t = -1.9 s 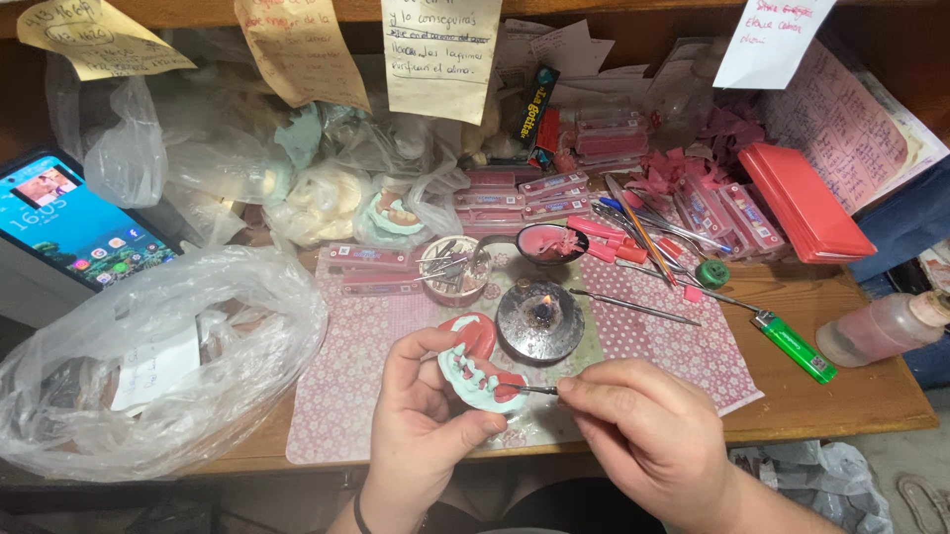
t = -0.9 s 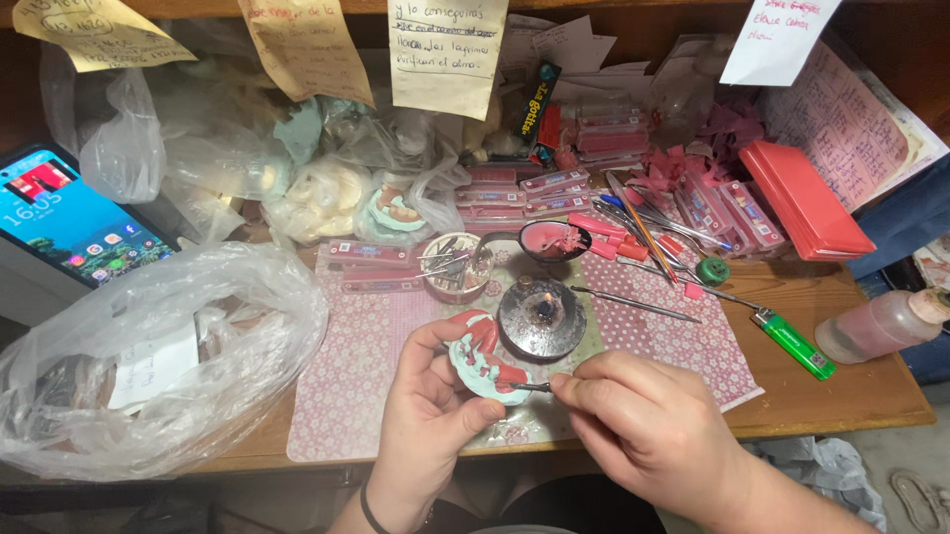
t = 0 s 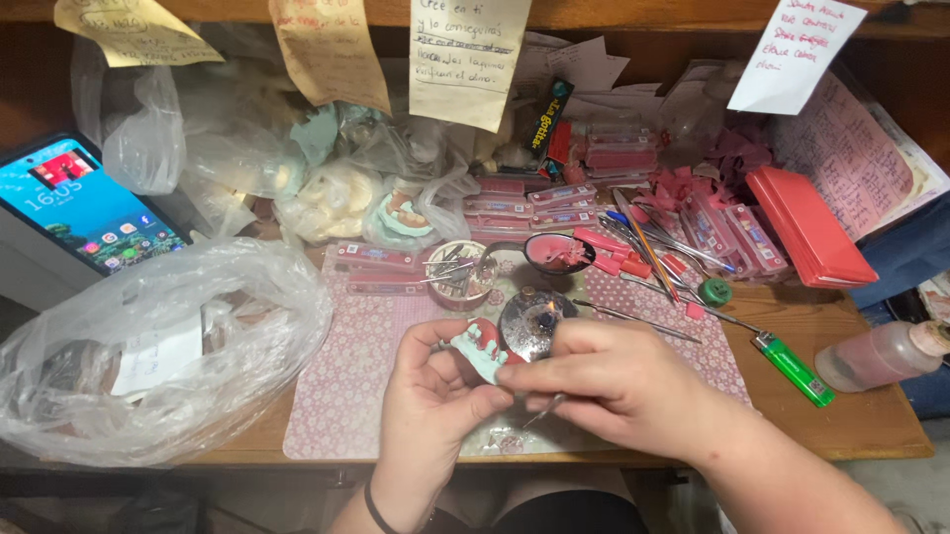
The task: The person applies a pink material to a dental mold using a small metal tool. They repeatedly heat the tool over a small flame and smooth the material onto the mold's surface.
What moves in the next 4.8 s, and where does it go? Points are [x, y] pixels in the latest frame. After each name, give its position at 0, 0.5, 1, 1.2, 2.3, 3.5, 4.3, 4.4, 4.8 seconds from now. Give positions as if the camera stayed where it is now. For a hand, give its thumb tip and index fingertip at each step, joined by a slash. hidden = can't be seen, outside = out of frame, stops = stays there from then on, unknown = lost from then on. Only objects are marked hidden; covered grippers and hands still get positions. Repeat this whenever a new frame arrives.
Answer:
mint green dental mold: [482, 356] [471, 350] [465, 353] [464, 349] [513, 370] [513, 374] [517, 379] [510, 378] [372, 339]
pink wax denture piece: [497, 350] [482, 343] [477, 351] [470, 357] [512, 379] [521, 375] [532, 379] [547, 365] [584, 347]
flat metal scalpel: [546, 406] hidden hidden hidden [659, 364] [654, 359] [723, 370] stops
left hand: [507, 396]/[463, 335] [488, 384]/[439, 323] [485, 389]/[437, 320] [490, 390]/[432, 299] [534, 419]/[479, 307] [529, 425]/[498, 321] [536, 433]/[510, 334] [532, 432]/[503, 333] [408, 367]/[336, 320]
right hand: [536, 394]/[504, 378] [610, 283]/[605, 282] [611, 245]/[640, 242] [657, 277]/[672, 271] [654, 371]/[691, 393] [658, 365]/[663, 358] [571, 407]/[553, 394] [582, 397]/[562, 381] [590, 389]/[587, 368]

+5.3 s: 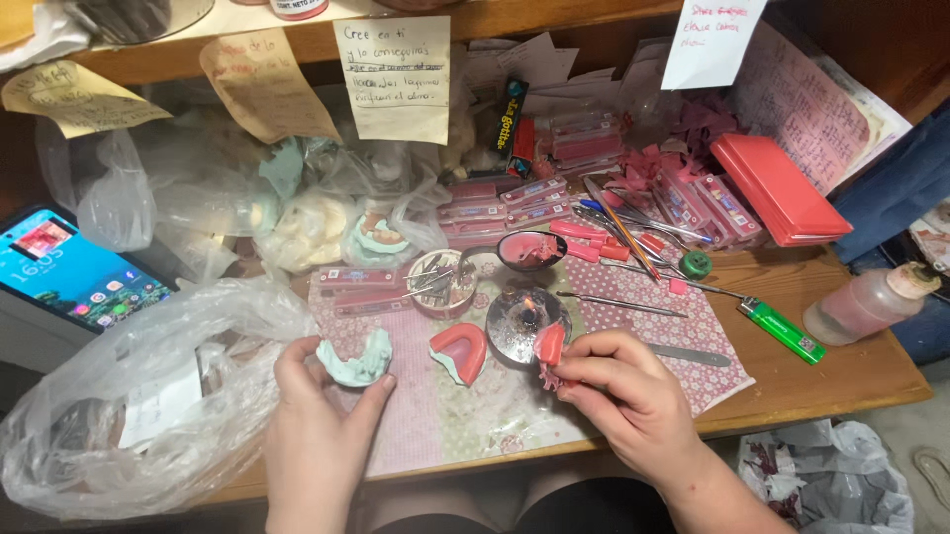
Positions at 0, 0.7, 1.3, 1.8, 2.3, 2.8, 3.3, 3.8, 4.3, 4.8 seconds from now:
pink wax denture piece: [551, 356] [532, 369] [490, 318] [443, 293] [450, 292] stops
double-ended metal wax spatula: [622, 304] [622, 304] [618, 302] [685, 316] [680, 417] [656, 304] [617, 214] [618, 385] [627, 359] [624, 225]
left hand: [388, 381]/[315, 347] [533, 411]/[531, 387] [487, 354]/[478, 337] [436, 331]/[431, 312] [442, 328]/[436, 315] [443, 325]/[432, 313] [439, 320]/[430, 306] [444, 321]/[433, 309] stops
right hand: [565, 387]/[556, 368] [539, 415]/[531, 389] [646, 316]/[642, 308] [718, 329]/[669, 294] [617, 388]/[650, 391] [629, 289]/[641, 294] [567, 229]/[600, 220] [583, 389]/[610, 395] [610, 338]/[610, 330] [582, 238]/[617, 235]

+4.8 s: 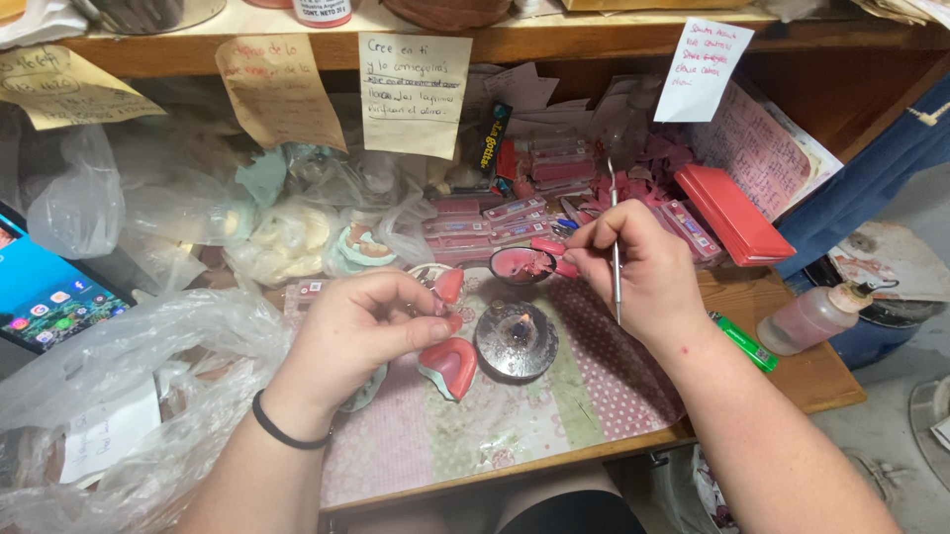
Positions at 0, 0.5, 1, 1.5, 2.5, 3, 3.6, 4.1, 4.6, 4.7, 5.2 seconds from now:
pink wax denture piece: [448, 297] [449, 299] [462, 333] [476, 360] [486, 370] stops
double-ended metal wax spatula: [615, 242] [568, 341] [648, 339] [600, 331] [597, 335] stops
left hand: [449, 329]/[433, 321] [449, 328]/[436, 321] [463, 369]/[454, 355] [481, 393]/[468, 382] [475, 395]/[470, 383] [482, 405]/[469, 390] stops
right hand: [574, 253]/[609, 251] [512, 393]/[557, 335] [622, 341]/[605, 301] [597, 326]/[577, 321] [605, 326]/[575, 324] [607, 327]/[577, 325] stops

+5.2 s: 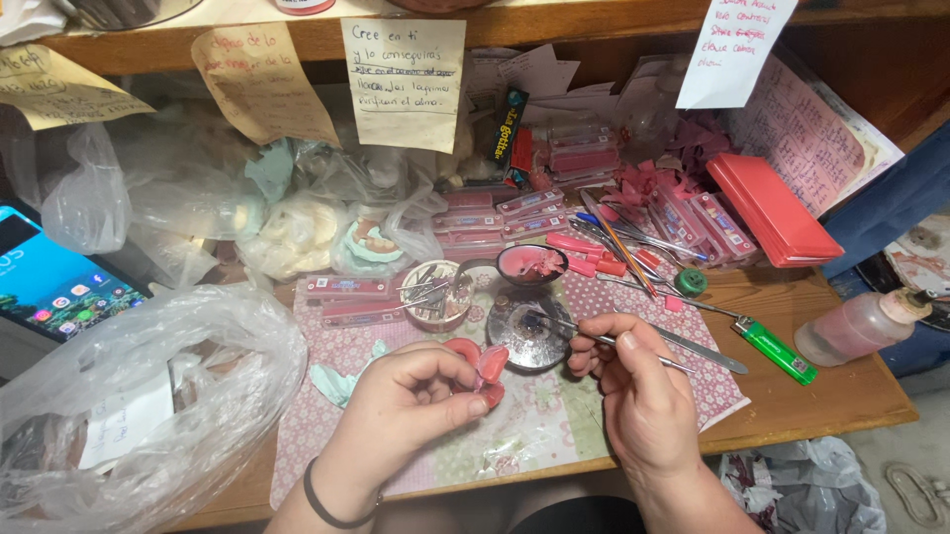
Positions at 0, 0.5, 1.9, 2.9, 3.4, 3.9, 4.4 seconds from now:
double-ended metal wax spatula: [610, 341] [611, 342] [580, 403] [589, 389] [582, 396] [619, 361] [611, 304]
right hand: [624, 338]/[591, 328] [622, 338]/[589, 328] [586, 413]/[546, 397] [597, 394]/[562, 379] [589, 405]/[551, 384] [617, 353]/[599, 338] [619, 298]/[599, 292]

